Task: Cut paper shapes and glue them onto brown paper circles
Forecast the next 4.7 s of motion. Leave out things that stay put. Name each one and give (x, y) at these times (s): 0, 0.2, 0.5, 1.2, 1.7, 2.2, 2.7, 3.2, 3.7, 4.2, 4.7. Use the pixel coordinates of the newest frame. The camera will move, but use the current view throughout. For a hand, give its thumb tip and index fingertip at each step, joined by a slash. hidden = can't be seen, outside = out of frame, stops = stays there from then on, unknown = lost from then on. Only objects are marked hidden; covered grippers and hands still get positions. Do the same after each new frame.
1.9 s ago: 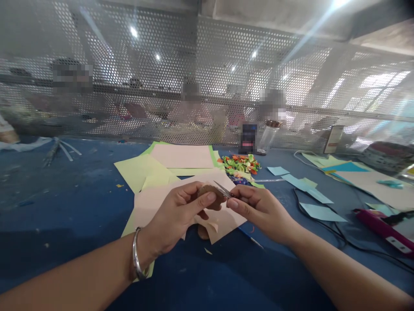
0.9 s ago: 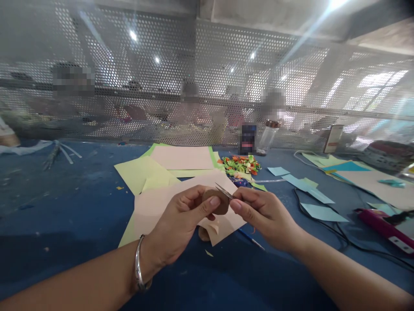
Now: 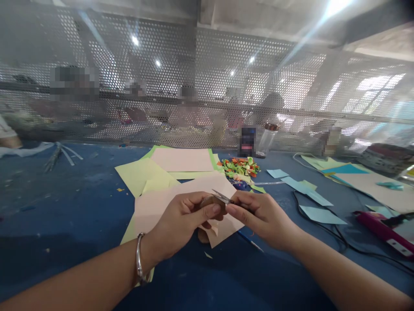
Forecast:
small metal scissors: (227, 200) (227, 202) (227, 203) (228, 199) (232, 185) (233, 187) (233, 187) (235, 188) stops
larger brown paper circle: (213, 206) (213, 206) (214, 206) (211, 205) (218, 244) (212, 245) (255, 240) stops
pink paper sheet with scalloped cuts: (175, 197) (175, 197) (175, 197) (175, 197) (175, 197) (175, 197) (175, 197) (195, 211) stops
left hand: (222, 206)/(223, 215) (223, 208)/(221, 219) (223, 209)/(221, 218) (220, 208)/(218, 211) (232, 254)/(216, 260) (224, 262)/(219, 244) (231, 237)/(231, 229) (190, 196)/(185, 182) (192, 197)/(182, 186) (194, 201)/(180, 187) (190, 196)/(177, 195)
right hand: (226, 207)/(233, 219) (226, 209)/(234, 220) (228, 210)/(234, 222) (228, 203)/(240, 218) (232, 191)/(241, 205) (231, 193)/(245, 205) (231, 194)/(245, 205) (232, 194)/(248, 205) (231, 195)/(247, 206) (232, 196)/(249, 206) (233, 196)/(251, 206)

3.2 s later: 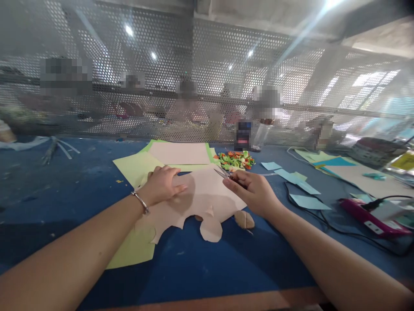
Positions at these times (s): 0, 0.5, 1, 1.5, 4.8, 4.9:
pink paper sheet with scalloped cuts: (191, 197) (190, 199) (192, 200) (191, 199) (174, 155) (174, 155)
yellow paper sheet with scalloped cuts: (136, 167) (136, 167) (136, 167) (136, 167) (111, 103) (146, 122)
left hand: (186, 185)/(181, 173) (188, 186)/(178, 177) (190, 190)/(177, 177) (186, 185)/(174, 185) (119, 119)/(112, 115) (148, 125)/(144, 120)
right hand: (224, 180)/(238, 190) (223, 182)/(238, 191) (224, 182)/(240, 191) (225, 182)/(241, 191) (225, 176)/(238, 185) (226, 173)/(234, 182)

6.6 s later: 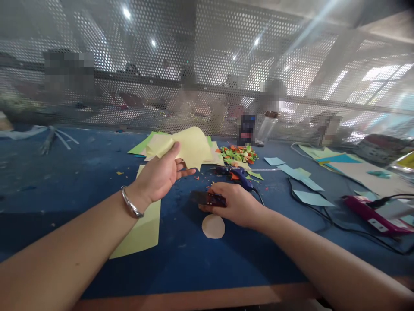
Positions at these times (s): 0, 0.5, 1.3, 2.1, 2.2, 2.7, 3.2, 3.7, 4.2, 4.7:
small metal scissors: (210, 199) (224, 169) (229, 168) (225, 171) (225, 172) (224, 171) (225, 172) (226, 171) (226, 169) (218, 172)
yellow paper sheet with scalloped cuts: (186, 146) (197, 155) (196, 162) (195, 165) (194, 165) (194, 165) (196, 167) (194, 166) (190, 160) (181, 152)
smaller brown paper circle: (210, 193) (213, 183) (214, 179) (214, 181) (214, 182) (215, 184) (214, 184) (213, 183) (209, 173) (197, 162)
left hand: (185, 142)/(192, 142) (193, 152)/(204, 157) (218, 179)/(218, 164) (217, 180)/(221, 170) (216, 179)/(222, 174) (215, 186)/(220, 178) (223, 188)/(225, 170) (221, 184)/(222, 167) (216, 173)/(211, 165) (202, 163)/(194, 159)
right hand: (205, 208)/(218, 205) (218, 181)/(227, 180) (222, 176)/(232, 176) (222, 179)/(226, 178) (222, 180)/(227, 179) (222, 180)/(227, 180) (222, 181)/(226, 180) (222, 180)/(228, 180) (219, 178)/(229, 182) (217, 176)/(222, 189)

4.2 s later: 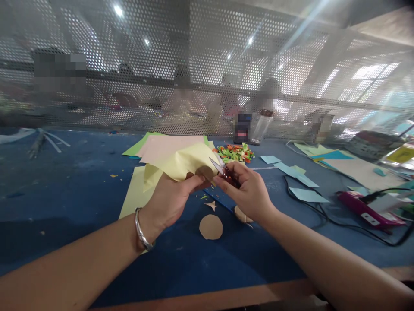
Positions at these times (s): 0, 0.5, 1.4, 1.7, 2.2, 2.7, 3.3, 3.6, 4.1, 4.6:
small metal scissors: (222, 170) (214, 173) (216, 174) (216, 174) (215, 174) (214, 175) (214, 178) (214, 176) (217, 176) (225, 172)
yellow paper sheet with scalloped cuts: (185, 162) (175, 154) (178, 170) (179, 169) (185, 164) (186, 157) (186, 155) (187, 158) (193, 159) (206, 161)
smaller brown paper circle: (205, 175) (192, 164) (203, 174) (203, 175) (203, 174) (201, 175) (199, 176) (197, 178) (205, 185) (209, 179)
left hand: (211, 175)/(206, 166) (197, 165)/(189, 161) (206, 178)/(204, 175) (207, 178)/(202, 167) (206, 175)/(202, 169) (202, 175)/(201, 170) (198, 179)/(199, 175) (199, 180)/(197, 178) (208, 187)/(212, 175) (215, 181)/(208, 183)
right hand: (215, 179)/(226, 182) (213, 178)/(218, 190) (217, 174)/(221, 194) (216, 174)/(223, 194) (217, 175)/(225, 195) (216, 177)/(224, 196) (215, 179)/(225, 197) (215, 181)/(222, 194) (210, 188)/(211, 188) (213, 183)/(217, 183)

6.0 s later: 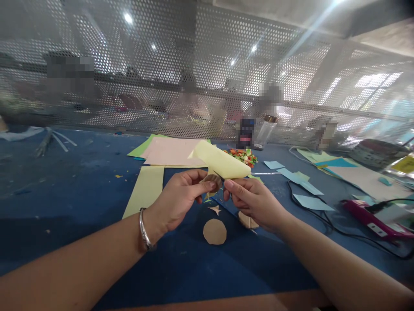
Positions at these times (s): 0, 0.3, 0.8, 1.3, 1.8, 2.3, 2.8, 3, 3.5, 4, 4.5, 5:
small metal scissors: (222, 179) (221, 180) (223, 181) (224, 180) (225, 181) (224, 182) (224, 182) (225, 183) (228, 183) (233, 209) (233, 177) (230, 174)
yellow paper sheet with scalloped cuts: (220, 161) (219, 161) (219, 163) (221, 161) (224, 163) (225, 163) (226, 163) (226, 164) (229, 164) (220, 208) (239, 231) (239, 231)
smaller brown paper circle: (212, 182) (213, 183) (213, 183) (212, 182) (212, 181) (211, 182) (212, 182) (212, 182) (197, 164) (182, 151) (217, 188) (210, 175)
left hand: (220, 183)/(220, 183) (221, 185)/(216, 184) (219, 183)/(216, 182) (218, 182)/(217, 179) (218, 183)/(217, 179) (219, 184)/(214, 184) (218, 186)/(213, 186) (218, 186)/(214, 187) (203, 167)/(200, 166) (190, 155)/(189, 152) (225, 193)/(221, 194) (219, 176)/(217, 177)
right hand: (225, 181)/(228, 200) (225, 181)/(230, 201) (226, 184)/(232, 203) (228, 185)/(233, 202) (228, 186)/(235, 202) (227, 186)/(238, 203) (227, 186)/(237, 203) (226, 186)/(237, 203) (229, 185)/(237, 202) (242, 217)/(246, 230) (224, 191)/(231, 193) (229, 181)/(231, 194)

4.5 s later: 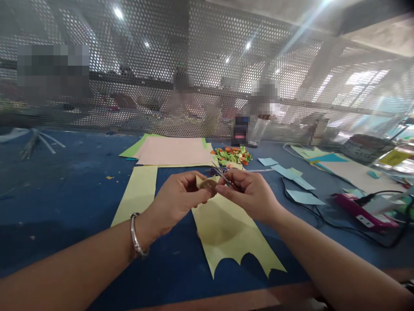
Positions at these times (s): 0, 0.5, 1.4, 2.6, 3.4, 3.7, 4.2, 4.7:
small metal scissors: (224, 175) (220, 172) (218, 179) (219, 173) (218, 182) stops
smaller brown paper circle: (208, 187) (200, 174) (206, 181) (205, 184) (206, 183) (206, 183) (204, 179) (203, 180)
left hand: (215, 192)/(211, 193) (209, 175)/(207, 176) (214, 181)/(214, 184) (213, 186)/(212, 192) (213, 189)/(214, 192) (213, 188)/(213, 190) (210, 184)/(212, 185) (208, 186)/(211, 185)
right hand: (215, 190)/(222, 192) (219, 180)/(222, 193) (218, 186)/(225, 200) (219, 181)/(227, 193) (217, 187)/(227, 201) (217, 186)/(230, 202) stops

